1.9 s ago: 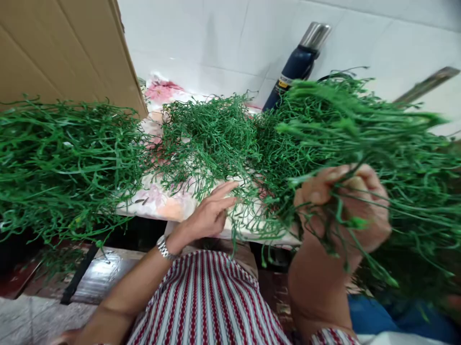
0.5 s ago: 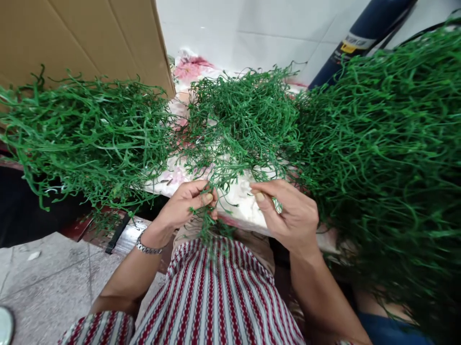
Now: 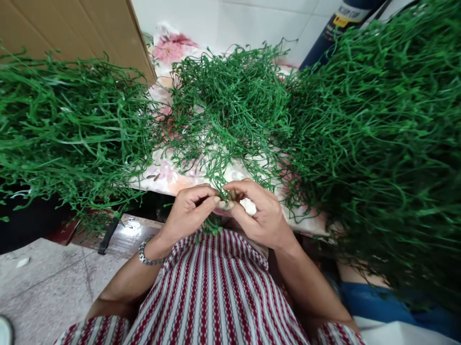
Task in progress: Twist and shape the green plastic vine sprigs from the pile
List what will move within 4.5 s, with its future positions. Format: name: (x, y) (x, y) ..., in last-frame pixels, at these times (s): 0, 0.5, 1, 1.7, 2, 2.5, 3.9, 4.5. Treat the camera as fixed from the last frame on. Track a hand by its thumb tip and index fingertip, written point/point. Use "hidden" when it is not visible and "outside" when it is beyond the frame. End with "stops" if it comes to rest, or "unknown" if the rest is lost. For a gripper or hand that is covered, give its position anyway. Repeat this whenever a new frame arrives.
small bunch of green plastic sprigs: (218, 203) (219, 205) (212, 210) (213, 210) (211, 211) (217, 211) (227, 209) (232, 212)
left hand: (219, 198)/(218, 207) (217, 202)/(217, 206) (215, 201)/(211, 205) (219, 199)/(211, 203) (215, 196)/(209, 200) (218, 204)/(215, 209) (223, 210)/(227, 214) (229, 212)/(225, 220)
right hand: (234, 202)/(226, 189) (224, 210)/(224, 200) (236, 201)/(232, 200) (232, 207)/(232, 208) (223, 219)/(220, 218) (236, 203)/(220, 195) (236, 208)/(233, 209) (238, 211)/(234, 211)

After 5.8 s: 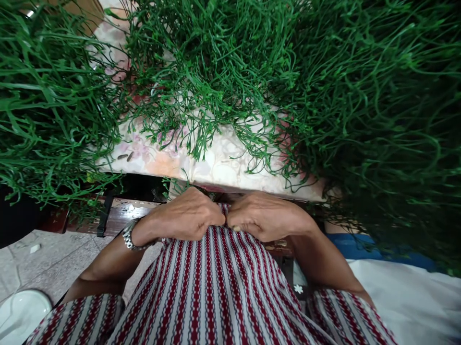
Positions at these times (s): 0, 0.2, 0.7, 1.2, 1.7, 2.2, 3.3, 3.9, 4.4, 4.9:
small bunch of green plastic sprigs: (225, 217) (229, 202) (219, 196) (223, 191) (226, 196) (228, 198) (232, 193) (223, 198) (226, 204) (214, 189)
green plastic vine sprig: hidden hidden hidden hidden hidden hidden hidden (244, 194) (243, 203) (294, 194)
left hand: (204, 215)/(202, 228) (223, 193)/(227, 200) (221, 194)/(224, 189) (223, 190)/(219, 193) (226, 197)/(226, 199) (222, 196)/(224, 202) (235, 179)/(231, 186) (232, 177)/(225, 181) (233, 163)/(229, 171) (221, 150)/(219, 156)
right hand: (238, 224)/(246, 232) (251, 188)/(244, 185) (234, 186)/(231, 186) (233, 207)/(233, 182) (219, 205)/(224, 188) (229, 202)/(233, 203) (239, 181)/(238, 186) (233, 193)/(232, 199) (234, 202)/(230, 207) (289, 184)/(278, 185)

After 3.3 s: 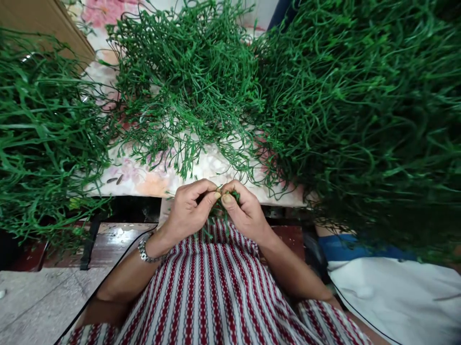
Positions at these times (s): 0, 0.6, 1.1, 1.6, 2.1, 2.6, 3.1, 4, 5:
small bunch of green plastic sprigs: (218, 207) (210, 213) (213, 218) (200, 205) (211, 199) (213, 212) (218, 209) (214, 207) (207, 214)
green plastic vine sprig: hidden (229, 207) (229, 215) (270, 203) (223, 205) (228, 210) (239, 209) (234, 211) (227, 205)
left hand: (219, 194)/(216, 200) (216, 193)/(211, 197) (214, 181)/(212, 188) (203, 170)/(203, 175) (212, 181)/(215, 186) (216, 180)/(220, 188) (221, 207)/(221, 205) (213, 207)/(218, 208) (212, 192)/(209, 199)
right hand: (223, 195)/(223, 199) (218, 207)/(219, 213) (221, 215)/(218, 220) (264, 194)/(256, 196) (222, 198)/(211, 185) (222, 197)/(216, 196) (230, 198)/(228, 193) (220, 209)/(220, 212) (210, 203)/(212, 187)

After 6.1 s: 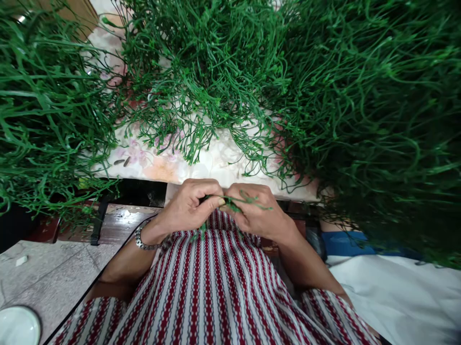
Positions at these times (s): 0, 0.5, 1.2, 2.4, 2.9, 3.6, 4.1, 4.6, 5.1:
small bunch of green plastic sprigs: (222, 205) (259, 259) (243, 206) (235, 219) (243, 187) (246, 178) (241, 177) (244, 177) (239, 176)
green plastic vine sprig: (239, 203) (269, 268) (261, 210) hidden hidden hidden hidden hidden hidden
left hand: (225, 199)/(216, 209) (241, 236)/(248, 259) (240, 200)/(229, 212) (252, 202)/(246, 209) (266, 137)/(262, 142) (250, 156)/(254, 143) (239, 162)/(241, 165) (248, 160)/(249, 158) (248, 157)/(241, 162)
right hand: (229, 204)/(229, 205) (270, 251)/(265, 253) (251, 203)/(256, 204) unknown

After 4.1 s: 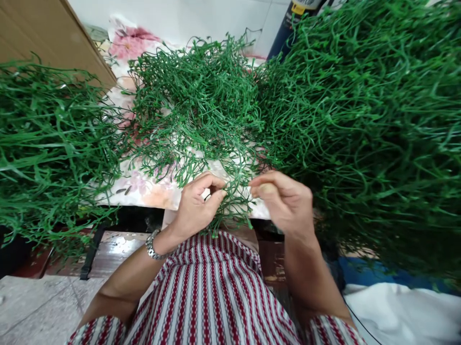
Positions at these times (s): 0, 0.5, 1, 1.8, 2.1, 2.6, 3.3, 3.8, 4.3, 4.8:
small bunch of green plastic sprigs: (225, 203) (227, 204) (224, 203) (220, 208) (219, 208) (218, 216) (215, 220) (220, 219) (215, 237) (214, 230)
left hand: (223, 191)/(225, 193) (229, 189)/(231, 187) (230, 187)/(225, 190) (227, 195)/(223, 197) (223, 193)/(219, 194) (228, 206)/(223, 206) (229, 211)/(221, 205) (216, 218)/(213, 224) (228, 244)/(204, 244) (224, 242)/(202, 239)
right hand: (255, 183)/(250, 183) (239, 192)/(235, 190) (236, 193)/(232, 194) (226, 201)/(228, 199) (224, 201)/(225, 194) (227, 207)/(227, 204) (228, 209)/(225, 205) (224, 215)/(223, 216) (226, 243)/(234, 248) (220, 238)/(226, 242)

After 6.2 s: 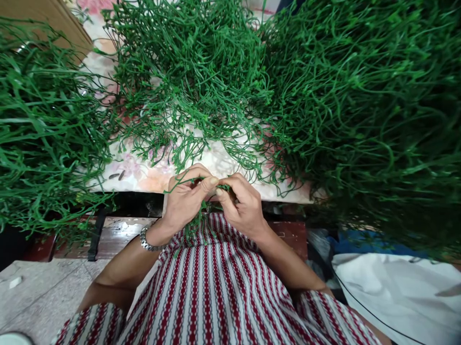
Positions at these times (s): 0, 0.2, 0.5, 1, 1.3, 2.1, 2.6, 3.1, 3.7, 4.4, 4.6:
small bunch of green plastic sprigs: (203, 203) (202, 207) (199, 213) (190, 214) (188, 211) (208, 201) (210, 198) (209, 200) (202, 201) stops
left hand: (218, 179)/(215, 188) (216, 175)/(218, 181) (208, 168)/(208, 188) (199, 161)/(196, 183) (195, 157)/(206, 177) (205, 201)/(208, 196) (205, 201)/(206, 201) (208, 208)/(209, 203) (200, 195)/(199, 195) stops
right hand: (219, 191)/(217, 188) (217, 192)/(215, 193) (211, 200)/(210, 203) (223, 205)/(217, 208) (207, 209)/(203, 192) (219, 193)/(223, 203) (207, 205)/(214, 199) (213, 201)/(228, 208) (215, 199)/(210, 199) (213, 201)/(207, 193) (211, 201)/(209, 195)

